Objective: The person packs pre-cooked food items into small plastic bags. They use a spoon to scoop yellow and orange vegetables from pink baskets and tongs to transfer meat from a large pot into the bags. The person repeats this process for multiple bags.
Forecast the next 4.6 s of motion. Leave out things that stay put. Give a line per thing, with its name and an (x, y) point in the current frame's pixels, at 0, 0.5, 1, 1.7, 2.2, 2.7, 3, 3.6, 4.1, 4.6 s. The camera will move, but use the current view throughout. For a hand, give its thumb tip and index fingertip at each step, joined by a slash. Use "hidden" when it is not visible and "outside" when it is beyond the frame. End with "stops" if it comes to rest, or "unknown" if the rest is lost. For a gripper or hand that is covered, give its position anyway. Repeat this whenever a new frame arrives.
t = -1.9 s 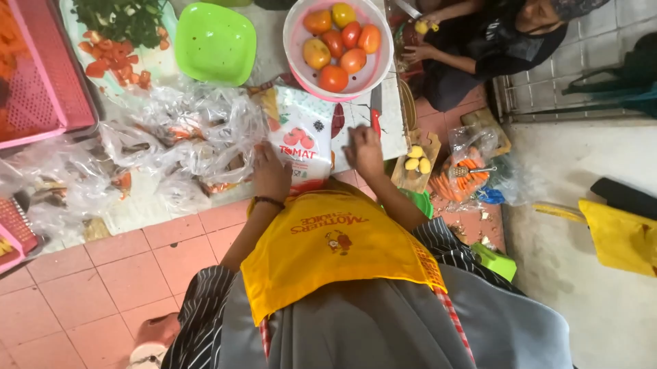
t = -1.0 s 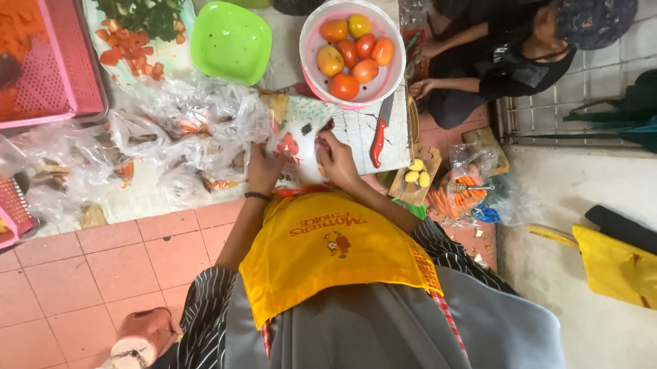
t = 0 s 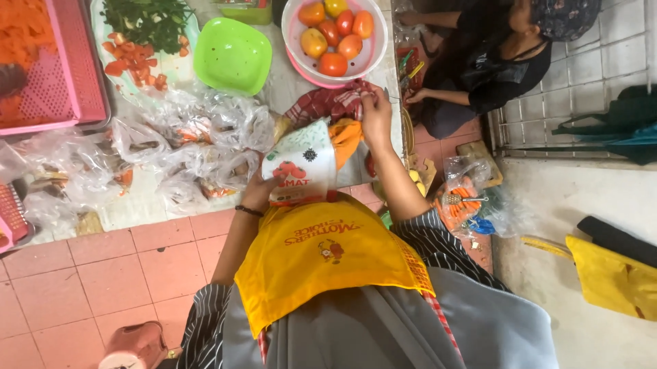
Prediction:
white and red TOMAT packet: (301, 164) (331, 173) (310, 139) (362, 120) (368, 123) (380, 129) (222, 177) stops
red checked cloth: (334, 103) (444, 107) (447, 93) stops
orange-brown cloth: (345, 137) (412, 144) (399, 143) (428, 109) (313, 147) stops
white and pink bowl of tomatoes: (335, 37) (393, 50) stops
small clear plastic bag: hidden hidden hidden hidden hidden hidden (370, 166) (302, 223) (186, 257) (69, 304)
left hand: (287, 176)/(280, 165) (318, 183)/(309, 168) (297, 165)/(288, 146) (341, 134)/(330, 126) (354, 179)/(354, 172) (363, 186)/(365, 175) (369, 181)/(357, 154) (314, 230)/(303, 228) (153, 263)/(156, 267) (20, 338)/(50, 308)
right hand: (362, 95)/(361, 85) (475, 108)/(462, 97) (373, 148)/(373, 141) (428, 129)/(416, 120) (363, 154)/(358, 152) (374, 154)/(376, 153) (382, 151)/(383, 153) (305, 226)/(304, 212) (192, 244)/(195, 247) (99, 298)/(76, 279)

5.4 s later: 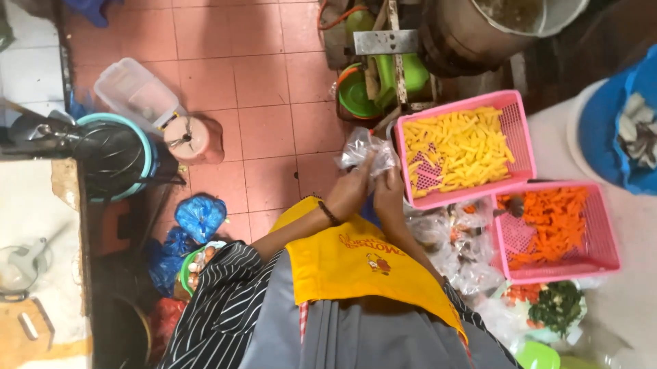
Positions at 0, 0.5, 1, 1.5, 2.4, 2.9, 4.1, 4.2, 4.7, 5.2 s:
small clear plastic bag: (368, 154) (344, 175) (355, 163) (413, 193) (425, 203) (402, 187) (462, 204) (463, 204) (460, 202) (452, 205)
metal serving spoon: (510, 207) (510, 207) (510, 207) (510, 207) (510, 207) (548, 267) (587, 270) (593, 270) (538, 233) (565, 249)
left hand: (369, 183)/(372, 152) (359, 199)/(360, 178) (347, 196)/(355, 183) (407, 200)/(405, 196) (406, 196)/(425, 188) (382, 179)/(405, 168) (451, 190)/(471, 186) (452, 191)/(470, 186) (445, 200)/(473, 183) (434, 204)/(459, 189)
right hand: (379, 180)/(377, 172) (362, 191)/(358, 179) (367, 191)/(362, 179) (404, 220)/(403, 229) (547, 255)/(548, 250) (528, 279)/(525, 275) (546, 285)/(541, 278) (551, 288)/(545, 281) (521, 269)/(513, 261) (531, 263)/(531, 255)

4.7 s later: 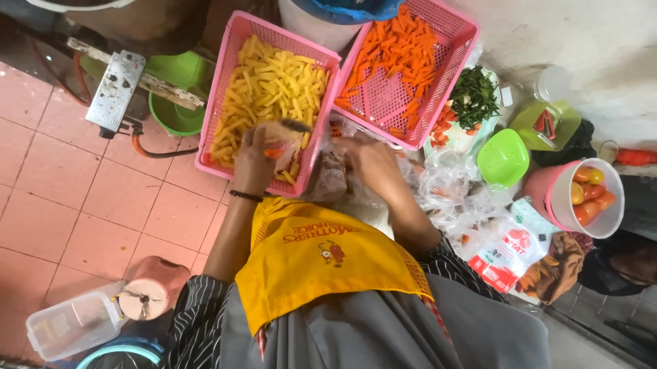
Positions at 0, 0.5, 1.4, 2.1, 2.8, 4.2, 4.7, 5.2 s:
small clear plastic bag: (277, 147) (275, 155) (275, 154) (269, 155) (135, 172) (161, 184) (85, 186) outside
metal serving spoon: (302, 128) (380, 86) (390, 93) (298, 140) (236, 157) (162, 192) (226, 173) (188, 174)
left hand: (267, 158)/(265, 125) (265, 169)/(263, 140) (257, 161)/(266, 142) (260, 165)/(256, 138) (124, 200)/(111, 164) (146, 200)/(143, 170) (71, 204)/(63, 171) outside
right hand: (348, 149)/(341, 149) (391, 110)/(385, 105) (406, 120)/(401, 114) (344, 158)/(335, 151) (261, 164)/(259, 162) (223, 235)/(214, 216) (238, 196)/(248, 175) outside

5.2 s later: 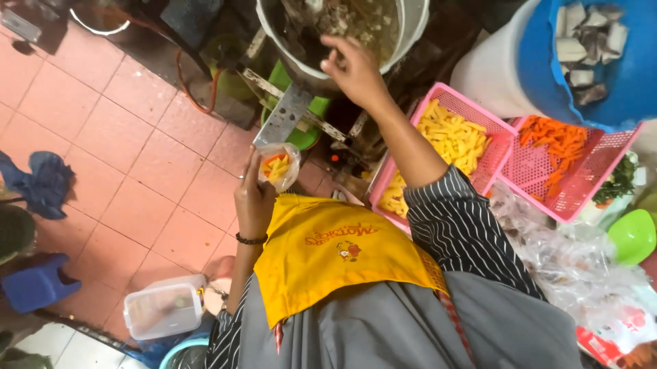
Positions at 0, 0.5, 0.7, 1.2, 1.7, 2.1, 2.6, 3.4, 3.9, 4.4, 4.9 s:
small clear plastic bag: (276, 167) (247, 146) (247, 137) (258, 123) (250, 121) (257, 117) (261, 117) (271, 128) (262, 134) stops
metal tongs: (331, 53) (364, 62) (370, 95) (358, 73) (371, 54) (365, 59) (364, 76) (397, 115) (405, 95) (401, 69) (411, 78)
left hand: (262, 189)/(258, 155) (231, 167)/(228, 135) (230, 159)/(229, 124) (238, 142)/(241, 108) (231, 141)/(233, 108) (237, 136)/(239, 103) (248, 140)/(246, 103) (256, 152)/(255, 118) (244, 158)/(243, 123) stops
right hand: (324, 64)/(321, 40) (364, 42)/(354, 56) (389, 108)/(384, 93) (382, 87)/(381, 71) (402, 74)/(397, 52) (390, 75)/(383, 55) (394, 88)/(388, 75) (423, 127)/(424, 120) (444, 96)/(439, 91) (438, 84)/(433, 64) (443, 79)/(443, 76)

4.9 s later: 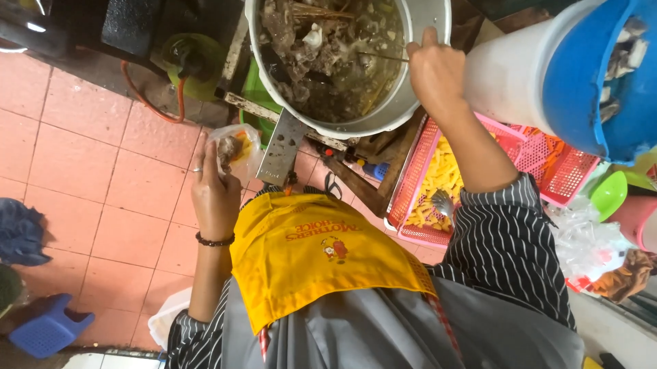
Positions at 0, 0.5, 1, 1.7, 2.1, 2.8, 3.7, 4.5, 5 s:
small clear plastic bag: (235, 149) (238, 151) (236, 152) (239, 157) (244, 159) (242, 164) stops
metal tongs: (386, 56) (380, 61) (398, 44) (321, 120) (338, 122) (370, 87) (371, 87) (375, 90) (379, 90)
left hand: (220, 179)/(212, 142) (223, 180)/(216, 143) (221, 181)/(212, 147) (229, 185)/(214, 148) (229, 186)/(216, 147) (226, 194)/(219, 153) (229, 194)/(223, 156) stops
right hand: (421, 55)/(421, 51) (405, 59)/(405, 56) (434, 60)/(431, 46) (363, 123)/(352, 108) (378, 123)/(366, 103) (404, 83)/(401, 76) (401, 80)/(393, 78) (411, 86)/(408, 79) (398, 97)/(391, 87)

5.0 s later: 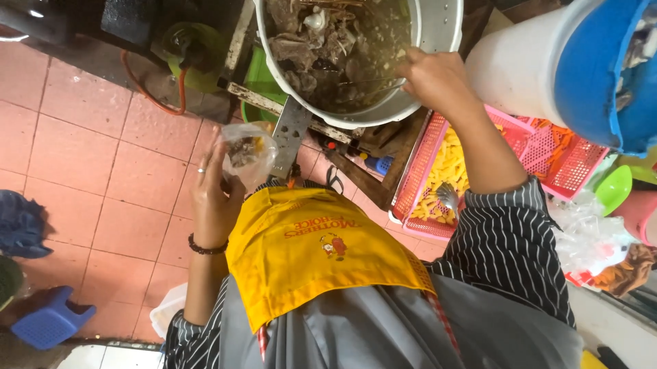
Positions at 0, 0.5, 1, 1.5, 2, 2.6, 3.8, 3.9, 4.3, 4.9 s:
small clear plastic bag: (248, 151) (243, 150) (245, 149) (248, 144) (241, 158) (246, 157) (244, 151) (245, 150) (257, 150) (345, 196)
metal tongs: (386, 76) (391, 68) (374, 56) (343, 36) (380, 84) (388, 89) (383, 84) (371, 92) (353, 123) (437, 212)
left hand: (231, 180)/(226, 141) (229, 180)/(220, 138) (231, 180)/(222, 135) (231, 172)/(231, 134) (226, 186)/(222, 143) (229, 185)/(226, 143) (226, 181)/(222, 137) (227, 178)/(223, 135) (236, 174)/(234, 129) (316, 212)/(334, 171)
right hand: (405, 84)/(398, 73) (434, 70)/(430, 63) (420, 61)/(414, 50) (390, 50)/(386, 33) (398, 84)/(383, 80) (431, 85)/(430, 83) (423, 92)/(421, 79) (414, 99)/(411, 84) (404, 140)/(400, 120) (453, 234)/(454, 224)

